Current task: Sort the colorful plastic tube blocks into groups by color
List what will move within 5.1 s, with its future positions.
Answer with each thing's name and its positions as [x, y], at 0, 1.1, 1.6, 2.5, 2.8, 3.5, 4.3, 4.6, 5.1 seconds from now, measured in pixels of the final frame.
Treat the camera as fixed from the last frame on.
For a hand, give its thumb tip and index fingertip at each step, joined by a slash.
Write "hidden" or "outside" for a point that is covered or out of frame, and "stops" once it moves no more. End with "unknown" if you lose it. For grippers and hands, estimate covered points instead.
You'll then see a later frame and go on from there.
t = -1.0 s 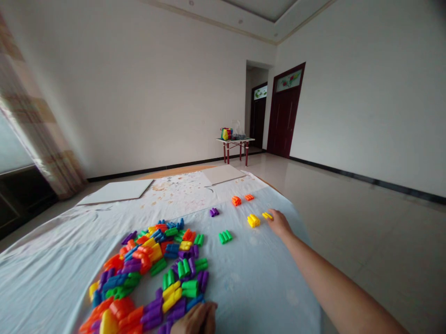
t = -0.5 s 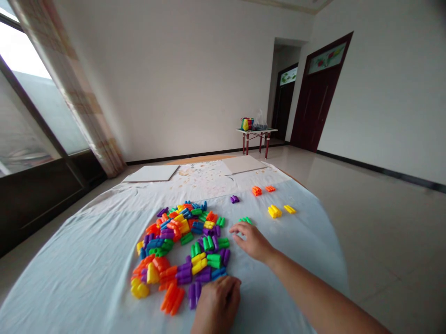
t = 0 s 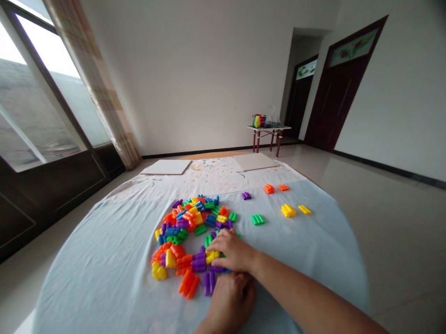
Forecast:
yellow three-tube block: [213, 256] [255, 239] [288, 204] [288, 208] stops
pile of colorful tube blocks: [190, 241] [190, 241] [190, 241] [190, 241] [190, 241] [202, 237] [200, 240] [202, 241] [199, 239]
left hand: [248, 288]/[255, 294] [251, 279]/[255, 288] unknown
right hand: [213, 264]/[208, 254] [257, 249]/[254, 235] [290, 209]/[287, 199] [239, 234]/[233, 224] [228, 244]/[223, 236] [232, 246]/[227, 237] [233, 246]/[227, 236] [233, 246]/[227, 237] [213, 219]/[207, 216]

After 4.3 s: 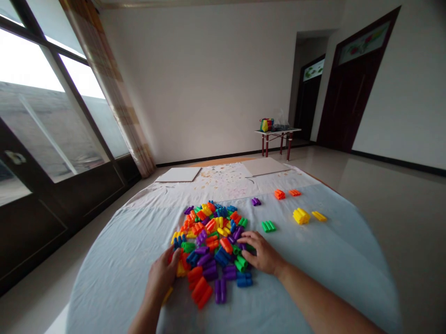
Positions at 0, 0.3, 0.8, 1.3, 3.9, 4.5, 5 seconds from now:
small yellow tube block: hidden hidden [220, 222] [220, 225] [326, 212] stops
left hand: [178, 248]/[177, 246] [196, 243]/[190, 237] [171, 245]/[179, 246] [172, 248]/[178, 249] unknown
right hand: [244, 253]/[238, 243] [244, 253]/[237, 244] [223, 225]/[217, 222] [224, 227]/[222, 221] [328, 214]/[326, 211] [256, 235]/[250, 234] [235, 263]/[226, 251]

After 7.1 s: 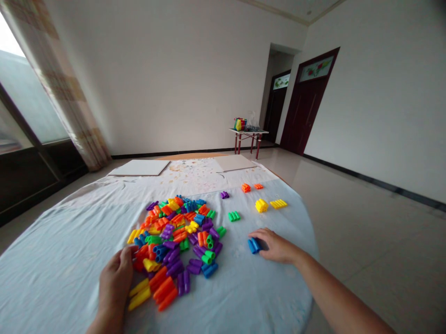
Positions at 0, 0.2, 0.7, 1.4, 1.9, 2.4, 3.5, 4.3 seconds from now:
blue tube block: [254, 245] [253, 245] [255, 245] [250, 238] [244, 239] stops
green tube block: [221, 231] [221, 231] [221, 231] [221, 231] [221, 231] [221, 231] hidden [238, 215]
right hand: [264, 254]/[248, 237] [262, 254]/[250, 237] [219, 261]/[211, 248] [251, 246]/[244, 233] [243, 240]/[239, 225] [195, 293]/[188, 263] [209, 234]/[199, 219] [238, 224]/[231, 210]

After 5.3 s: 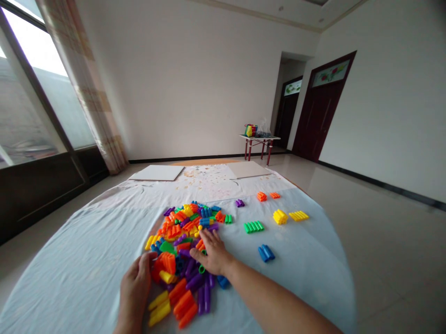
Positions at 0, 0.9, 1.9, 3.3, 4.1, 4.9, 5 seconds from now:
green ridged tube block: [229, 219] [219, 228] [249, 225] [246, 227] stops
green hollow tube block: hidden [205, 268] [205, 268] [212, 258] [255, 220] [252, 225] [252, 225]
right hand: [191, 253]/[198, 233] [226, 231]/[218, 221] [254, 231]/[244, 219] [213, 270]/[211, 260] [257, 227]/[252, 213] [270, 231]/[260, 219] [269, 231]/[259, 221]

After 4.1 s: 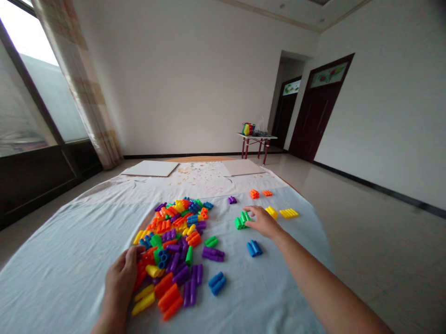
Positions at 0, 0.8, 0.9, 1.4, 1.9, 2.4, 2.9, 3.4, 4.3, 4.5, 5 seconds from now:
small green tube block: hidden hidden hidden hidden hidden hidden hidden hidden [177, 238] [208, 217] [262, 237]
right hand: [247, 224]/[243, 210] [260, 227]/[251, 216] [259, 228]/[250, 218] [254, 228]/[244, 220] [257, 227]/[248, 217] [257, 226]/[248, 217] [256, 219]/[250, 214] [192, 208]/[193, 206] [169, 251]/[170, 233] [198, 225]/[203, 219] [265, 227]/[266, 230]

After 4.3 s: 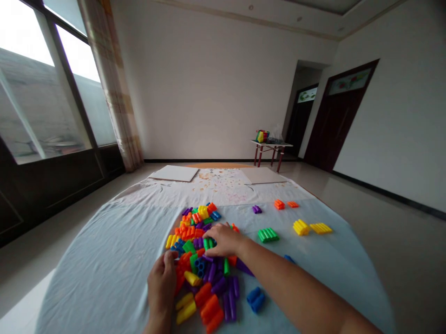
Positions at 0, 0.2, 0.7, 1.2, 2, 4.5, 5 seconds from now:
small green tube block: [208, 243] [240, 225] [296, 251] [288, 231] [284, 233] [291, 229] [291, 229]
right hand: [204, 256]/[202, 237] [233, 232]/[235, 226] [297, 240]/[297, 244] [296, 238]/[279, 229] [287, 238]/[275, 228] [300, 226]/[310, 213] [285, 228]/[279, 225]

